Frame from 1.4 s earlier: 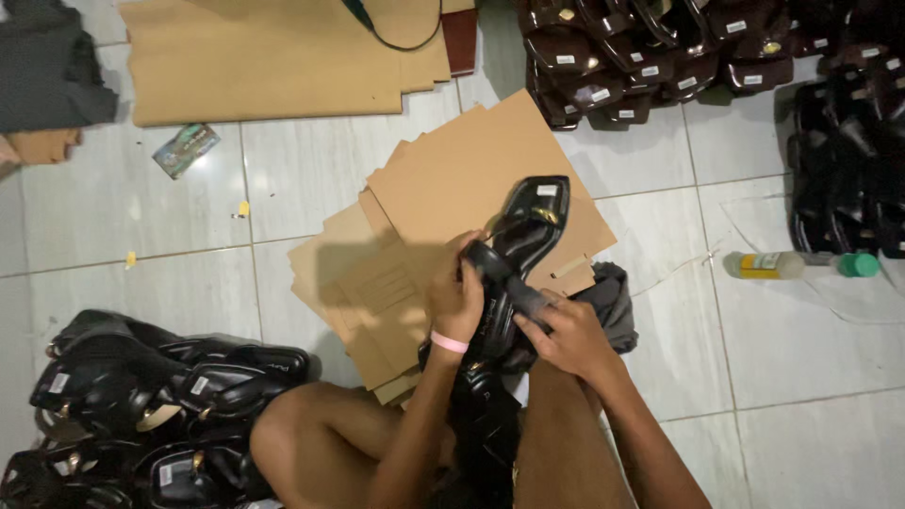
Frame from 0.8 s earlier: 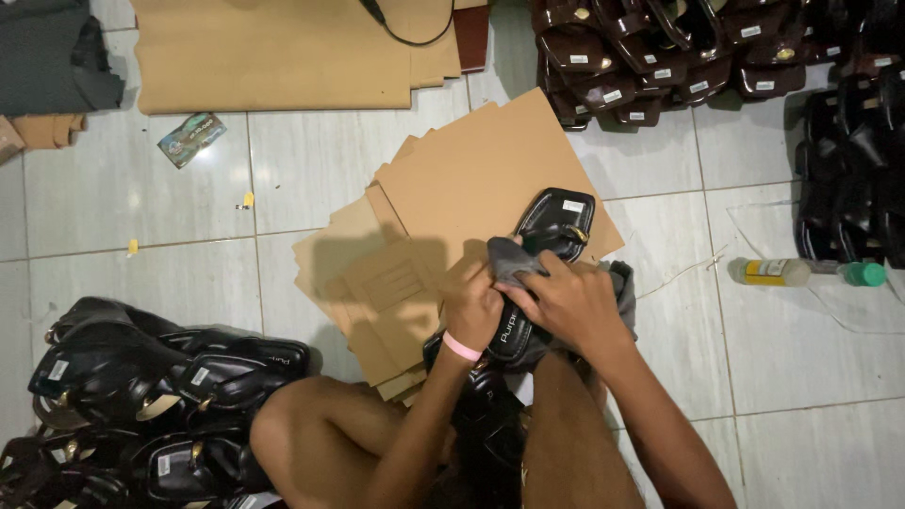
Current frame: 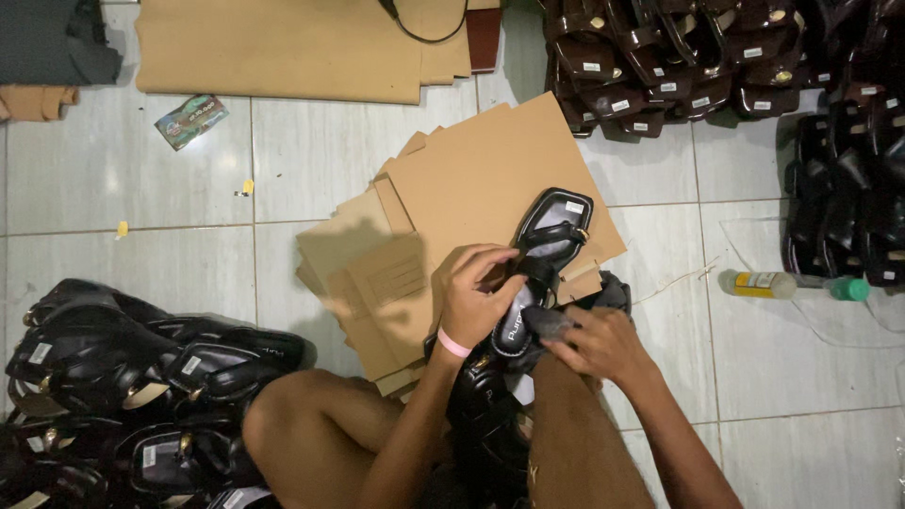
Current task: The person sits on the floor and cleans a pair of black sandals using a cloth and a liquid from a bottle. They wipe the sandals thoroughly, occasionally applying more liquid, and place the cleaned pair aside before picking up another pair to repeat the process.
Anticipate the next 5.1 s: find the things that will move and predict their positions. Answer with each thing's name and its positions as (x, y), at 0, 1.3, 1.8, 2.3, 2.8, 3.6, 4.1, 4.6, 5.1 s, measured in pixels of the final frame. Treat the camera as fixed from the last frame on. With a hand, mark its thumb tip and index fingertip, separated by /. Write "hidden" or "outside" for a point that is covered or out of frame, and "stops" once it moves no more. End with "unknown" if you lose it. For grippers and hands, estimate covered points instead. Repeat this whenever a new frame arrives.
black sandal with gold toe ring: (537, 269) (513, 254) (511, 253) (510, 256) (513, 259) (482, 224) stops
black sandal with gold toe ring: (488, 417) (488, 417) (488, 417) (488, 417) (488, 417) (478, 394) (470, 398) (439, 413) (484, 449)
dark gray cloth: (577, 311) (583, 302) (577, 313) (577, 313) (583, 314) (631, 317) (623, 326) (634, 328) (632, 322)
clear bottle with yellow label: (766, 284) (766, 284) (766, 284) (766, 284) (766, 284) (766, 284) (752, 300) (810, 332) (810, 322)
left hand: (519, 277)/(514, 252) (498, 294)/(500, 247) (497, 297)/(499, 248) (497, 298)/(493, 251) (501, 297)/(494, 253) (533, 474)/(531, 442) (521, 472)/(529, 464) outside/(519, 455) (477, 499)/(414, 423)
right hand: (549, 344)/(567, 338) (540, 315)/(530, 304) (557, 355)/(550, 345) (576, 360)/(579, 354) (572, 347)/(575, 341) (822, 273)/(859, 276) (772, 290)/(798, 288) (895, 341)/(874, 311) (848, 305)/(814, 290)

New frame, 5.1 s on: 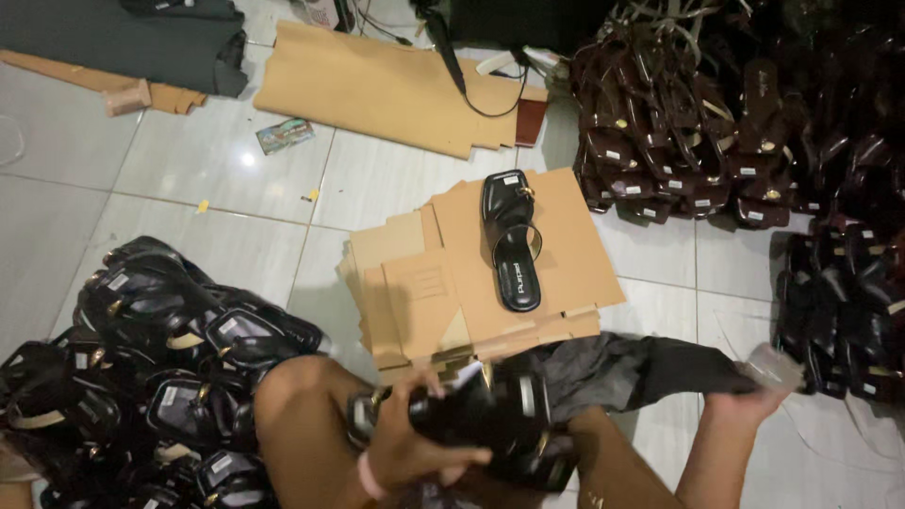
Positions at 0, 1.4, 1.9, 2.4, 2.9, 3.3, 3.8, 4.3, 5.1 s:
black sandal with gold toe ring: (488, 424) (563, 327) (554, 328) (552, 320) (553, 323) (555, 324) (550, 323) stops
dark gray cloth: (622, 372) (614, 367) (614, 362) (613, 355) (620, 365) (619, 366) (612, 361) (597, 351) (604, 372)
clear bottle with yellow label: (774, 370) (650, 297) stops
left hand: (479, 455)/(436, 379) (553, 348)/(541, 308) (562, 386)/(559, 365) (561, 381)/(552, 365) (564, 383)/(552, 358) (564, 382)/(550, 360) (560, 384)/(549, 361) (564, 401)/(546, 348) (551, 408)/(550, 350)
right hand: (808, 372)/(781, 359) (587, 395)/(593, 393) (568, 378)/(570, 360) (566, 362)/(571, 343) (551, 337)/(563, 344) (553, 339)/(562, 344) (557, 349)/(562, 339) (576, 359)/(570, 345) (591, 423)/(592, 414)

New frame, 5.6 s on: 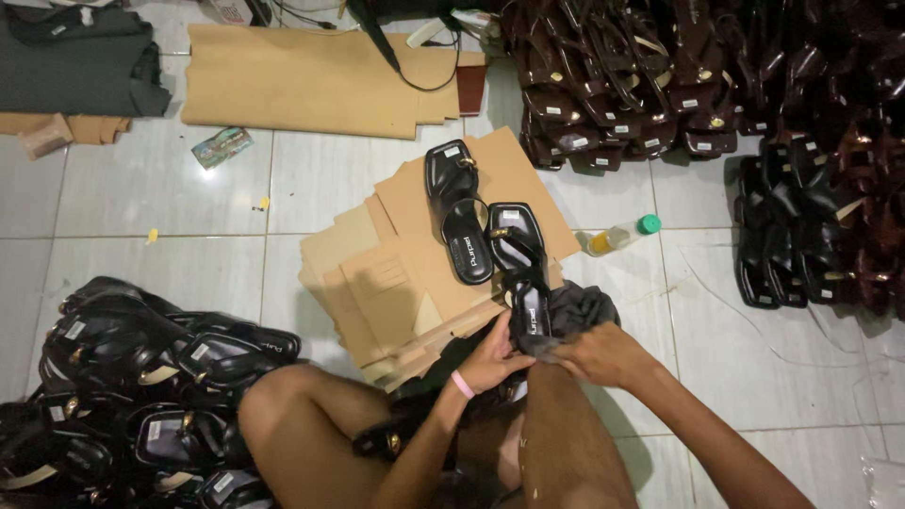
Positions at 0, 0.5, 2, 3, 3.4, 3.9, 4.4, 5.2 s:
black sandal with gold toe ring: (522, 279) (521, 278) (515, 289) (522, 294) (522, 293) (542, 287) (541, 277) (549, 281)
dark gray cloth: (580, 314) (578, 312) (572, 309) (567, 311) (567, 305) (581, 309) (586, 302) (588, 296)
left hand: (532, 363)/(522, 305) (531, 361)/(514, 306) (498, 327)/(520, 328) (499, 328)/(523, 337) (504, 332)/(528, 340) (516, 329)/(522, 327) (547, 315)/(546, 299) (514, 290)/(518, 267)
right hand: (556, 363)/(547, 352) (567, 358)/(557, 349) (579, 329)/(585, 327) (564, 342)/(568, 336) (564, 330)/(571, 323) (569, 350)/(579, 344) (572, 342)/(574, 333) (563, 315)/(577, 314)

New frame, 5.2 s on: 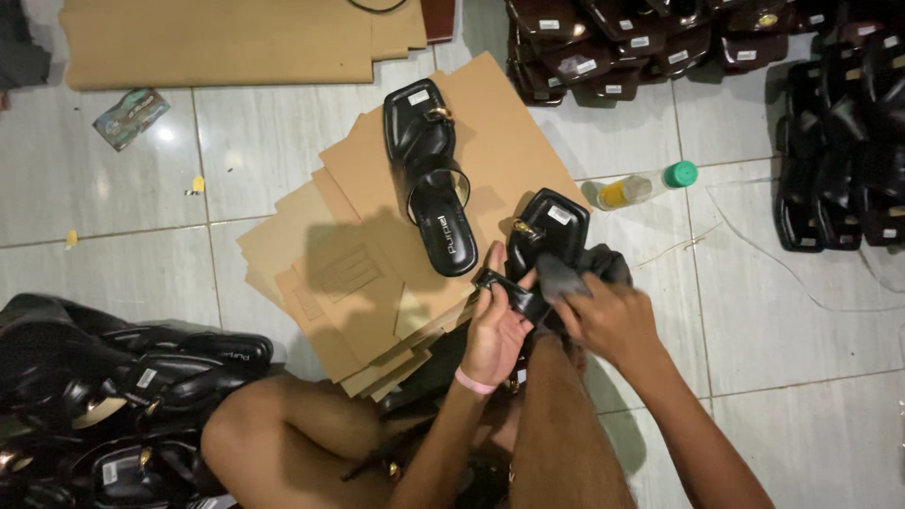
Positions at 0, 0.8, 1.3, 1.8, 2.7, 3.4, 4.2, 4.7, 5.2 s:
black sandal with gold toe ring: (536, 266) (543, 281) (540, 283) (520, 255) (522, 262) (514, 263) (523, 261) stops
dark gray cloth: (584, 279) (615, 314) (600, 317) (599, 292) (607, 273) (601, 277) (578, 279) stops
clear bottle with yellow label: (626, 191) (626, 191) (626, 191) (626, 191) (649, 190) (644, 192) (612, 198) stops
left hand: (494, 282)/(500, 246) (614, 401)/(582, 269) (595, 350)/(599, 282) (555, 337)/(497, 242) (487, 293)/(489, 252) (479, 288)/(483, 253) (482, 289)/(488, 252) (486, 292)/(488, 255) (486, 295)/(490, 258)
right hand: (554, 302)/(571, 301) (595, 360)/(622, 347) (574, 368)/(619, 347) (631, 305)/(655, 315) (718, 182)/(751, 199) (705, 184)/(738, 186) (579, 317)/(583, 314) (575, 322)/(573, 322) (581, 333)/(587, 327)

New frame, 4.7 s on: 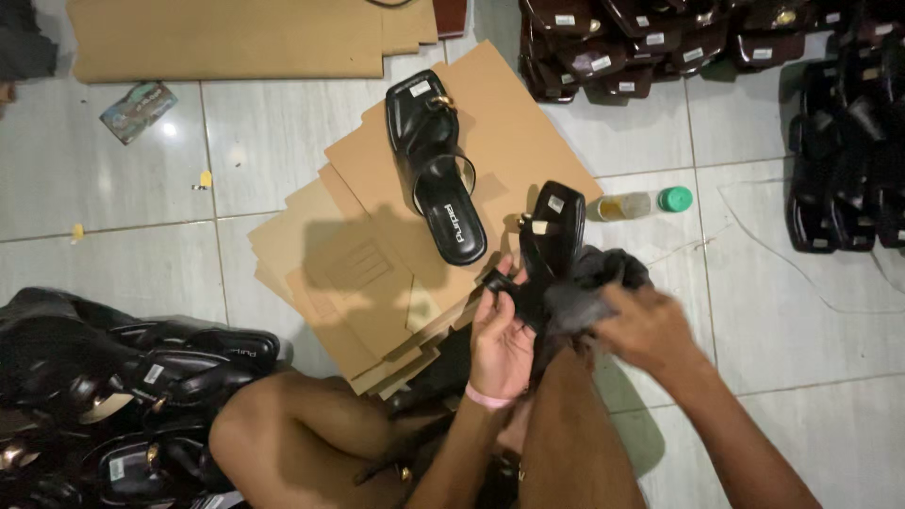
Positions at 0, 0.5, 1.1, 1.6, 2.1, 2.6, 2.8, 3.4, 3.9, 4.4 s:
right hand: (593, 328)/(592, 328) (599, 340)/(606, 333) (594, 339)/(593, 338) (597, 340)/(593, 335) (594, 341)/(593, 338) (593, 352)/(592, 347) (626, 315)/(626, 314) (594, 334)/(603, 335) (588, 338)/(598, 338) (593, 342)/(595, 335)

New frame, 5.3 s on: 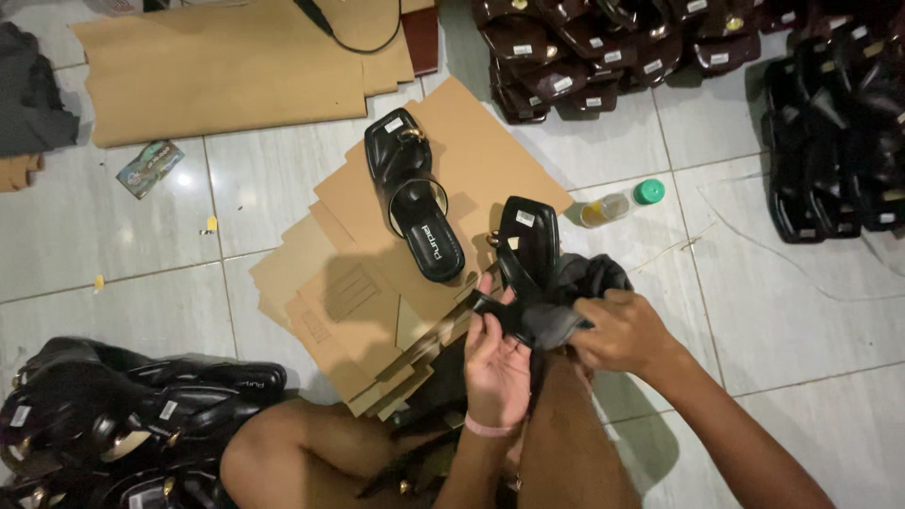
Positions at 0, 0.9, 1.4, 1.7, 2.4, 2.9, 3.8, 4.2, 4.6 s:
black sandal with gold toe ring: (413, 195) (413, 195) (413, 195) (413, 195) (394, 206) (168, 290) (159, 317) stops
black sandal with gold toe ring: (525, 276) (522, 282) (524, 285) (525, 250) (473, 233) (243, 280) (171, 264) stops
dark gray cloth: (580, 294) (572, 282) (589, 311) (586, 308) (563, 321) (563, 321) (586, 293) (593, 300) (603, 285)
clear bottle with yellow label: (605, 211) (605, 211) (605, 211) (605, 211) (605, 211) (605, 211) (617, 210) (623, 211) (707, 193)
black sandal with gold toe ring: (406, 469) (406, 469) (406, 469) (406, 469) (406, 469) (406, 469) (435, 458) (468, 426) (443, 416)
left hand: (488, 316)/(485, 276) (513, 326)/(489, 286) (505, 327)/(485, 286) (535, 328)/(492, 245) (460, 217)/(428, 197) (195, 272)/(192, 270) (426, 485)/(417, 411) (481, 486)/(464, 395) (451, 452)/(448, 413)
right hand: (583, 344)/(590, 339) (566, 306)/(554, 294) (594, 375)/(590, 366) (586, 376)/(577, 362) (589, 348)/(576, 330) (606, 245)/(614, 223) (631, 210)/(660, 201) (638, 201)/(672, 200) (764, 205)/(763, 201)

